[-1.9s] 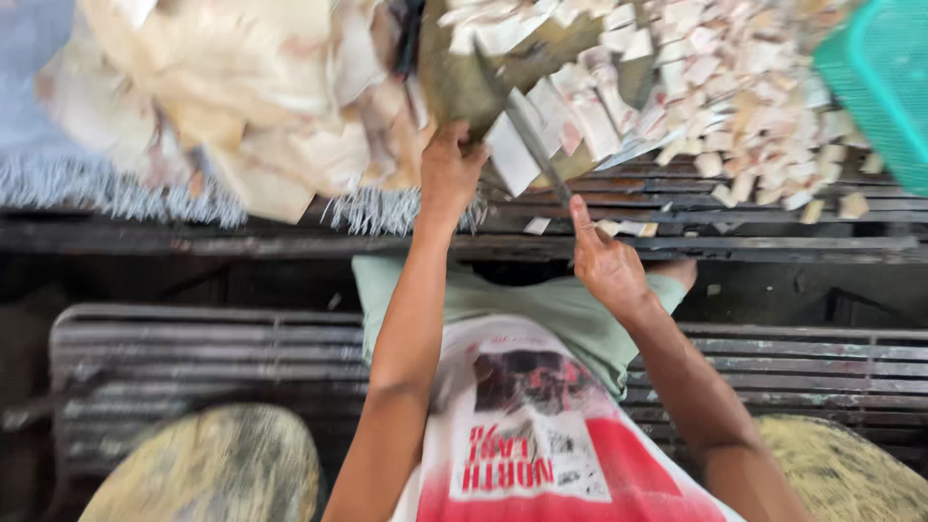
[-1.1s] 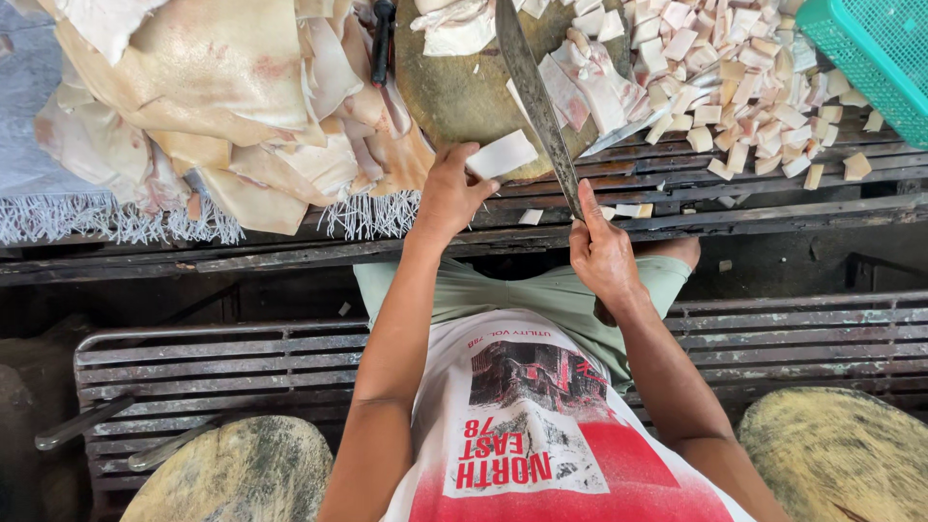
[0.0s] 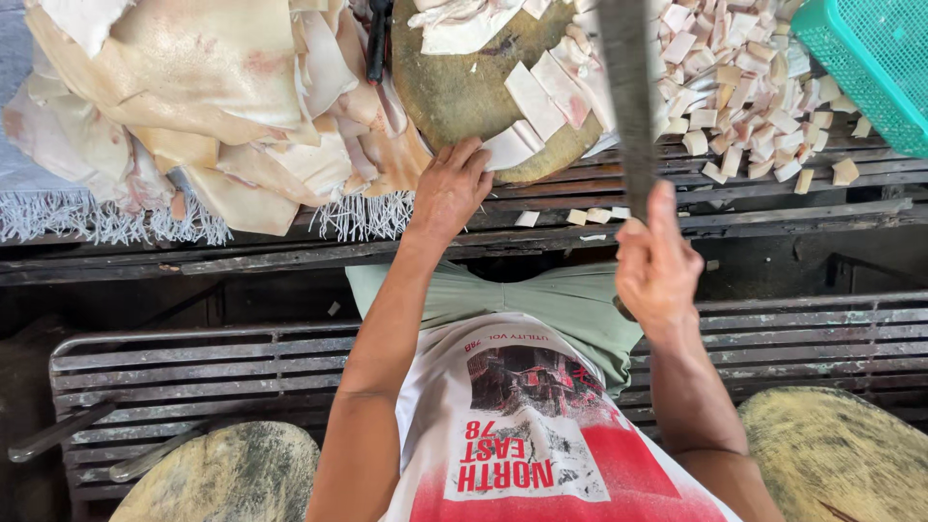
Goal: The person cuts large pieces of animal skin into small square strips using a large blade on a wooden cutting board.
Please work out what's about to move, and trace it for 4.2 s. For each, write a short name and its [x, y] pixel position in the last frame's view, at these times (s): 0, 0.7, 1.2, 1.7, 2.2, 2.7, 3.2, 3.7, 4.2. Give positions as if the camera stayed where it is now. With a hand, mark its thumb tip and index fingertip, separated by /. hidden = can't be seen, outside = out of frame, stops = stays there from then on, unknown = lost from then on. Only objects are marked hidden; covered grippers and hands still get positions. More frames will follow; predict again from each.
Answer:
large machete with wooden handle: [634, 116] [726, 121] [623, 125] [580, 122] [633, 123] [624, 146] [532, 170] [572, 120] [541, 135]
pale rectangular strip of skin: [534, 100] [534, 100] [534, 100] [534, 100] [555, 97] [560, 95] [474, 44] [528, 144] [523, 151]
left hand: [487, 175]/[485, 154] [488, 177]/[488, 155] [491, 178]/[487, 163] [516, 174]/[505, 156] [535, 91]/[529, 65] [542, 102]/[533, 78] [469, 51]/[463, 23] [500, 181]/[496, 137] [498, 171]/[495, 140]
right hand: [640, 233]/[669, 188] [656, 246]/[715, 225] [628, 247]/[658, 212] [607, 234]/[619, 182] [630, 232]/[654, 192] [621, 250]/[643, 210] [582, 274]/[585, 228] [602, 234]/[616, 190] [588, 249]/[590, 205]

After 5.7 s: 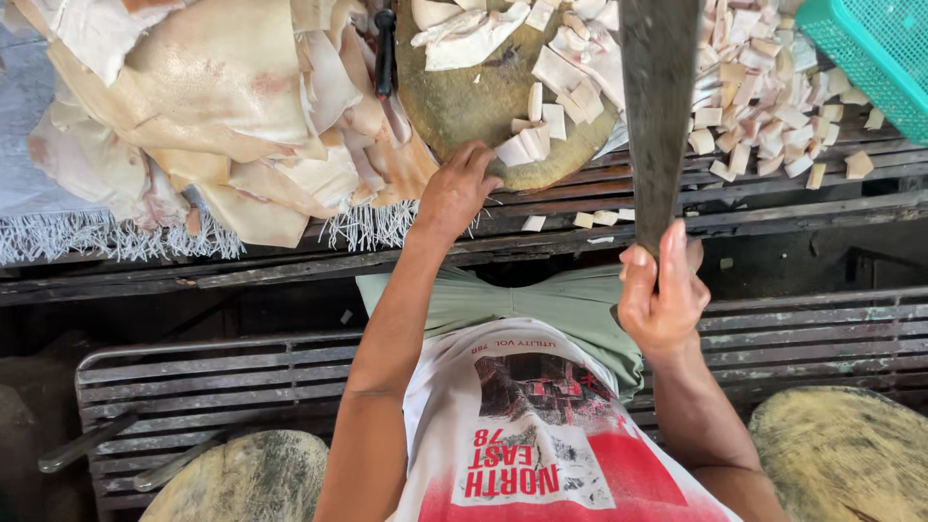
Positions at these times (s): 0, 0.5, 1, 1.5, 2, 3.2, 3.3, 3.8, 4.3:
large machete with wooden handle: [658, 130] [598, 116] [658, 128] [517, 163] [555, 139] [568, 119] [625, 119] [572, 130] [535, 157]
pink-stained strip of skin: [560, 74] [560, 74] [571, 64] [463, 13] [525, 151] [527, 157] [525, 156] [525, 162] [523, 167]
left hand: [497, 185]/[490, 156] [513, 166]/[510, 139] [546, 72]/[547, 54] [460, 39]/[455, 19] [511, 188]/[502, 144] [493, 195]/[499, 173] [495, 186]/[499, 169] [493, 197]/[498, 176] [497, 197]/[506, 176]
right hand: [648, 257]/[681, 226] [615, 232]/[635, 185] [639, 227]/[670, 184] [571, 267]/[573, 219] [594, 246]/[601, 203] [605, 239]/[615, 197] [636, 243]/[662, 196] [620, 244]/[628, 200] [592, 245]/[592, 203]

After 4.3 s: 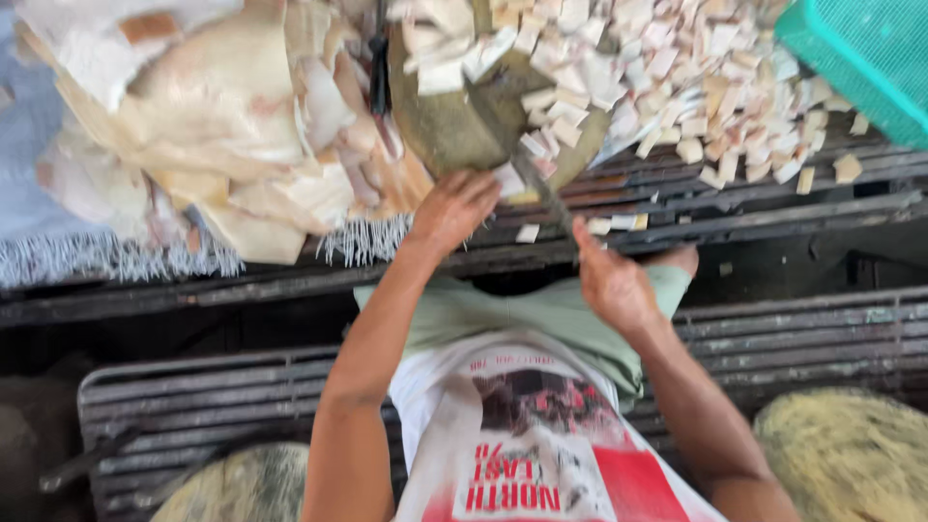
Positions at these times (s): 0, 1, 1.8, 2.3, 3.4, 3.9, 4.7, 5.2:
large machete with wooden handle: [523, 167] [602, 130] [598, 120] [669, 94] [402, 216] outside [478, 270] outside
honing steel with black and red handle: [378, 29] [378, 29] [382, 7] [453, 106] [486, 174] [660, 206] [474, 168] [626, 142]
left hand: [488, 207]/[496, 187] [507, 193]/[499, 181] [385, 44]/[379, 53] [426, 193]/[417, 194] [447, 275]/[449, 288] [493, 306]/[488, 300] [427, 272]/[425, 281] [485, 266]/[482, 256]
right hand: [583, 251]/[581, 211] [611, 241]/[632, 198] [567, 235]/[566, 208] [609, 210]/[612, 197] [526, 284]/[534, 270] [749, 152]/[753, 147] [518, 302]/[525, 289] [760, 130]/[769, 124]

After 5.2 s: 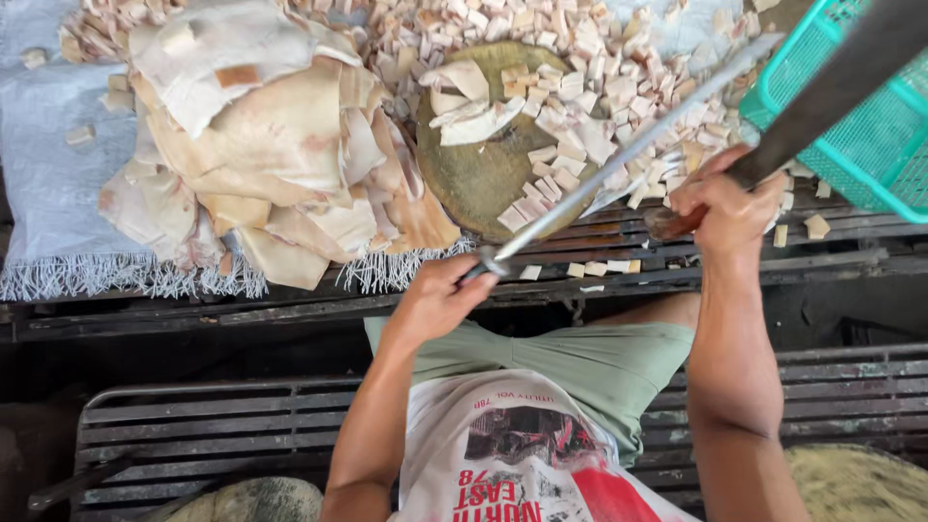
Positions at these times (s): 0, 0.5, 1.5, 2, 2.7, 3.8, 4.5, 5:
large machete with wooden handle: [819, 101] [696, 138] [781, 74] [736, 105] [525, 196] [630, 188] [553, 183] [538, 182]
honing steel with black and red handle: [602, 177] [563, 237] [605, 205] [599, 203] [411, 118] [419, 142] stops
long white and pink strip of skin: [592, 139] [592, 139] [592, 139] [592, 139] [592, 139] [577, 106] [542, 158] [508, 205]
left hand: [492, 280]/[490, 273] [493, 300]/[484, 298] [516, 291]/[506, 289] [515, 275]/[507, 275] [401, 190]/[383, 185] [556, 103]/[549, 85] [505, 173]/[509, 163] [479, 218]/[477, 208]
right hand: [711, 181]/[717, 176] [607, 279]/[609, 274] [677, 183]/[681, 178] [648, 193]/[654, 190] [534, 284]/[535, 291] [616, 250]/[607, 265] [584, 252]/[592, 248] [572, 272]/[577, 232]

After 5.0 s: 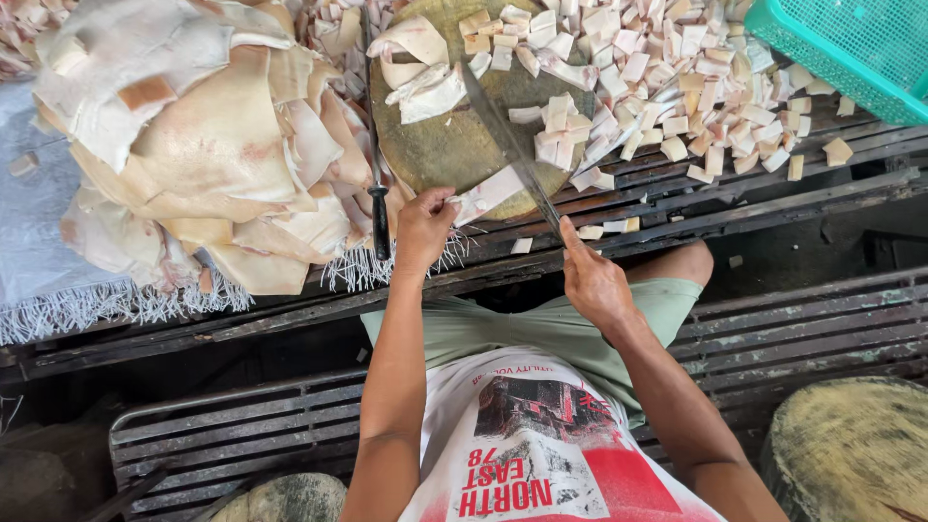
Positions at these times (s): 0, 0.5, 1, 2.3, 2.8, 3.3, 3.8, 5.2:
large machete with wooden handle: [519, 160] [586, 144] [659, 138] [675, 141] [544, 128] [507, 166] [593, 149] [593, 169]
long white and pink strip of skin: [486, 194] [495, 193] [482, 199] [502, 187] [500, 168] [486, 187] [494, 184] [509, 173]
left hand: [456, 206]/[453, 192] [461, 207]/[457, 193] [458, 206]/[455, 193] [475, 194]/[471, 185] [479, 187]/[473, 181] [456, 188]/[451, 184] [453, 193]/[449, 188] [501, 130]/[503, 115]
right hand: [568, 260]/[569, 216] [598, 263]/[609, 226] [633, 272]/[665, 241] [649, 276]/[677, 245] [594, 257]/[599, 217] [568, 279]/[568, 242] [592, 271]/[600, 245] [604, 271]/[614, 243]

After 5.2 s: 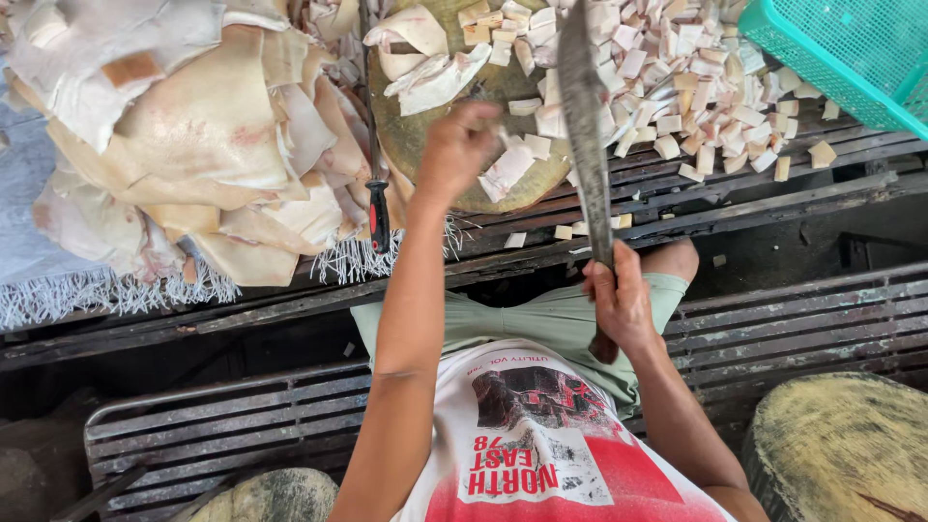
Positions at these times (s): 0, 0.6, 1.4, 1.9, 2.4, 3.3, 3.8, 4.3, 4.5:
large machete with wooden handle: [589, 167] [600, 104] [663, 93] [646, 98] [578, 145] [563, 148] [525, 165] [570, 157] [514, 164]
narrow ragged strip of skin: hidden hidden [572, 30] [576, 74] [518, 167] [515, 180] [508, 186] [490, 193] [493, 193]
left hand: [498, 126]/[500, 112] [516, 32]/[527, 14] [562, 44]/[555, 44] [564, 87]/[559, 78] [505, 166]/[505, 159] [510, 192]/[505, 169] [490, 215]/[480, 196] [463, 223]/[466, 205] [479, 215]/[470, 200]
right hand: [600, 267]/[610, 240] [632, 212]/[644, 170] [648, 180]/[670, 149] [632, 193]/[652, 158] [599, 247]/[615, 206] [598, 254]/[604, 215] [581, 278]/[578, 239] [587, 269]/[590, 244] [574, 270]/[568, 231]

